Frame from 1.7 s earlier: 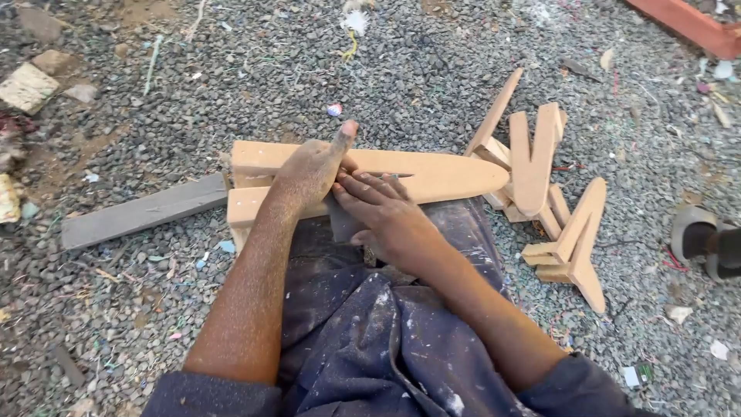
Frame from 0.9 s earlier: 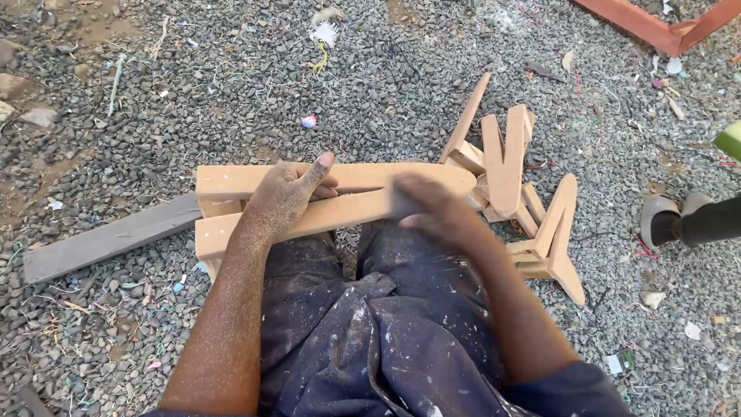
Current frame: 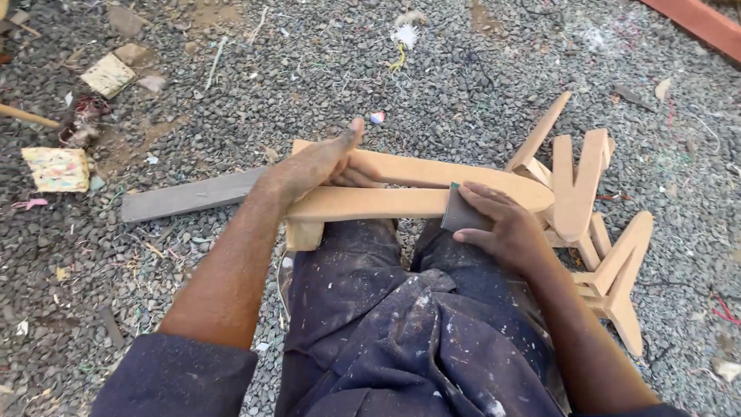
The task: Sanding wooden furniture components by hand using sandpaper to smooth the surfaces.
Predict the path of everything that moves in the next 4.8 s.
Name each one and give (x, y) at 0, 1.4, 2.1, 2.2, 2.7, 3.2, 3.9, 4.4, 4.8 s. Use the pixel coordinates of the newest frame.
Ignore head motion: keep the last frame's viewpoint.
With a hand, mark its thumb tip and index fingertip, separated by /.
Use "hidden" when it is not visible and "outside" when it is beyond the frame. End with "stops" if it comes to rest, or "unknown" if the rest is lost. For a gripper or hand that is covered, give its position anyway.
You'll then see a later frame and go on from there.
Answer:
large V-shaped wooden piece with two end blocks: (408, 189) (338, 192) (329, 175) (332, 171) (325, 176) (326, 176) (330, 172) stops
dark gray sandpaper: (464, 210) (477, 205) (412, 190) (393, 180) (421, 179) (434, 175) (406, 180) (410, 173) (453, 188)
left hand: (353, 114)/(376, 175) (387, 221)/(393, 195) (365, 177)/(363, 187) (363, 173)/(360, 181) (366, 171)/(365, 187) (367, 171)/(367, 184) (378, 158)/(385, 163) (383, 167)/(393, 171) (378, 169)/(388, 175)
right hand: (456, 241)/(460, 190) (462, 229)/(475, 190) (396, 210)/(408, 168) (378, 204)/(385, 155) (407, 188)/(416, 164) (423, 185)/(424, 169) (382, 205)/(403, 151) (386, 194)/(405, 153) (428, 207)/(450, 165)

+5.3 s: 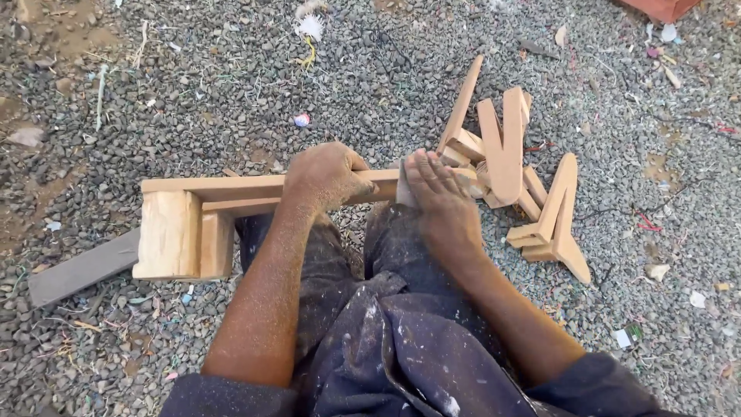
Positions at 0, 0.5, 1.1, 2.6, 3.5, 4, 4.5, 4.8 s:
dark gray sandpaper: (409, 184) (447, 184) (462, 172) (428, 182) (455, 166) (446, 153) (441, 155) (438, 156)
left hand: (358, 177)/(369, 182) (355, 183)/(367, 187) (362, 186)/(365, 183) (375, 162)/(366, 174) (362, 177)/(359, 194) (373, 193)/(358, 180) (353, 133)/(335, 110) (374, 137)/(359, 120)
right hand: (412, 201)/(405, 159) (440, 204)/(443, 167) (476, 182)/(447, 168) (401, 202)/(432, 153) (427, 167)/(440, 158) (440, 147)/(441, 146) (345, 182)/(327, 174) (430, 158)/(424, 161)

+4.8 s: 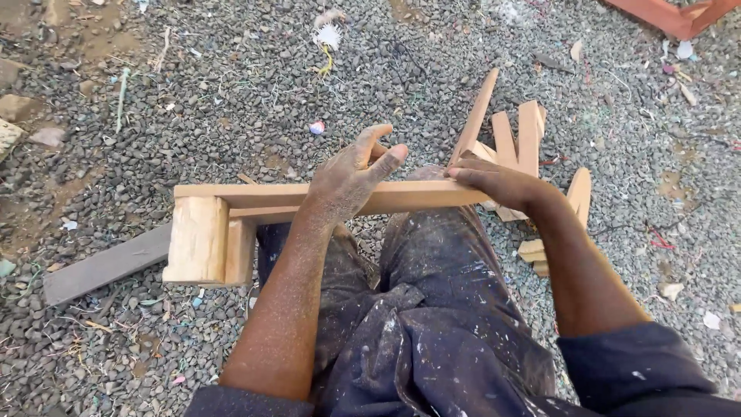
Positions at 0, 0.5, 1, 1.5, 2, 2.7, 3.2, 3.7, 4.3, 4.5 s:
dark gray sandpaper: (460, 171) (455, 172) (419, 185) (375, 203) hidden hidden hidden hidden hidden hidden
left hand: (404, 151)/(385, 131) (406, 171)/(385, 150) (388, 136)/(381, 129) (380, 116)/(381, 119) (395, 201)/(381, 199) (380, 199)/(374, 209) (380, 201)/(374, 208) (384, 199)/(374, 197) (393, 201)/(373, 191) (390, 199)/(374, 191)
right hand: (454, 172)/(445, 174) (444, 168)/(438, 165) (412, 198)/(397, 189) (352, 232)/(365, 163) (419, 177)/(435, 163) (398, 165)/(417, 172) (387, 175)/(401, 181) (426, 152)/(444, 159) (440, 159)/(448, 159) (454, 153)/(466, 158)

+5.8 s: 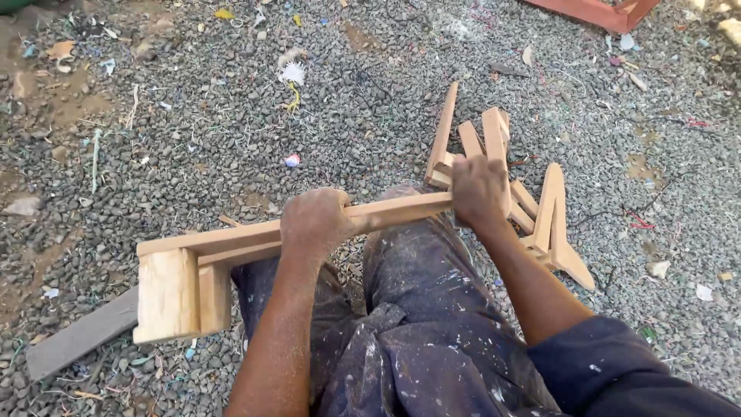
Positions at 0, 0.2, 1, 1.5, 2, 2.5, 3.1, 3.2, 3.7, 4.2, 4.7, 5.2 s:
large V-shaped wooden piece with two end blocks: (301, 232) (311, 226) (309, 228) (308, 218) (306, 220) (308, 221) (307, 220) (305, 218) (308, 218) (303, 220) (299, 221) (297, 222)
left hand: (356, 202)/(343, 222) (360, 168)/(348, 197) (349, 181)/(353, 190) (347, 179)/(346, 193) (342, 172)/(345, 191) (327, 155)/(342, 164) (338, 181)/(336, 195) (341, 179)/(336, 195) (342, 179)/(335, 193) (336, 181)/(332, 194) (337, 176)/(330, 196) (344, 165)/(331, 198)
right hand: (451, 177)/(463, 174) (407, 155)/(418, 167) (366, 178)/(373, 185) (389, 169)/(395, 168) (370, 166)/(384, 173) (391, 155)/(401, 163) (395, 162)/(405, 169) (376, 159)/(379, 162) (404, 164)/(402, 173) (408, 170)/(415, 174) (440, 156)/(442, 170) (430, 163)/(433, 173)

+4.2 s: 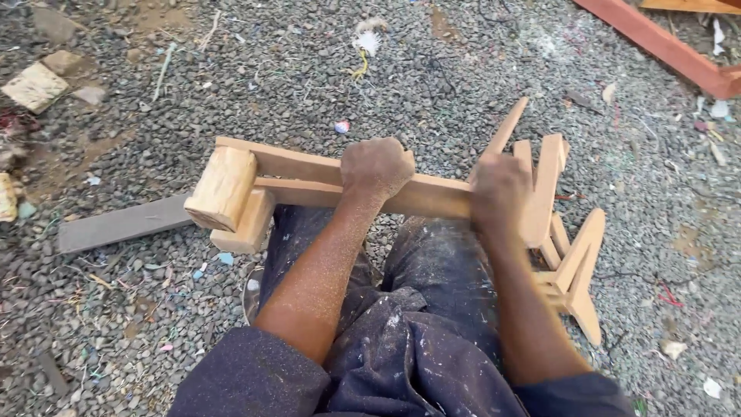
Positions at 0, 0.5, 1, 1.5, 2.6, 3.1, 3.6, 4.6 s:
dark gray sandpaper: hidden hidden hidden hidden (462, 208) (473, 206) (473, 208) (484, 210)
left hand: (403, 157)/(393, 169) (406, 152)/(390, 170) (416, 143)/(391, 173) (418, 142)/(387, 178) (414, 119)/(418, 154) (421, 142)/(403, 173) (422, 154)/(404, 176) (308, 169)/(308, 175)
right hand: (475, 167)/(480, 173) (511, 162)/(507, 176) (499, 166)/(498, 178) (515, 164)/(508, 181) (485, 161)/(503, 162) (480, 177)/(482, 180) (481, 175)/(486, 178) (487, 158)/(491, 180)

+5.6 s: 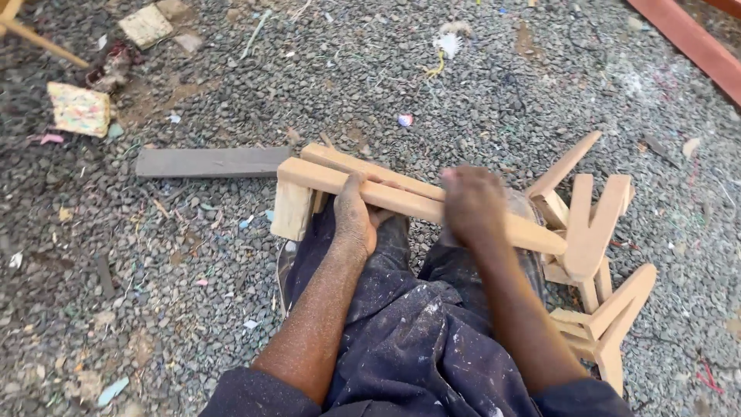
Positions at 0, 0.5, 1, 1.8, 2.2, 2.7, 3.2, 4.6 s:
large V-shaped wooden piece with two end blocks: (408, 199) (397, 198) (410, 202) (397, 193) (385, 194) (368, 190) (356, 194) (355, 211)
dark gray sandpaper: (452, 226) (468, 237) (464, 247) (468, 221) (451, 220) (460, 211) (499, 202) (534, 236)
left hand: (360, 172)/(371, 180) (332, 177)/(342, 182) (304, 170)/(322, 182) (330, 195)/(329, 201) (377, 201)/(374, 202) (401, 206)/(392, 205) (441, 221)/(435, 159) (463, 192)/(465, 203)
right hand: (441, 175)/(451, 176) (452, 203)/(473, 202) (444, 211)/(457, 207) (465, 245)/(453, 204) (445, 242)/(439, 202) (443, 234)/(448, 194) (480, 210)/(497, 186) (528, 243)/(544, 220)

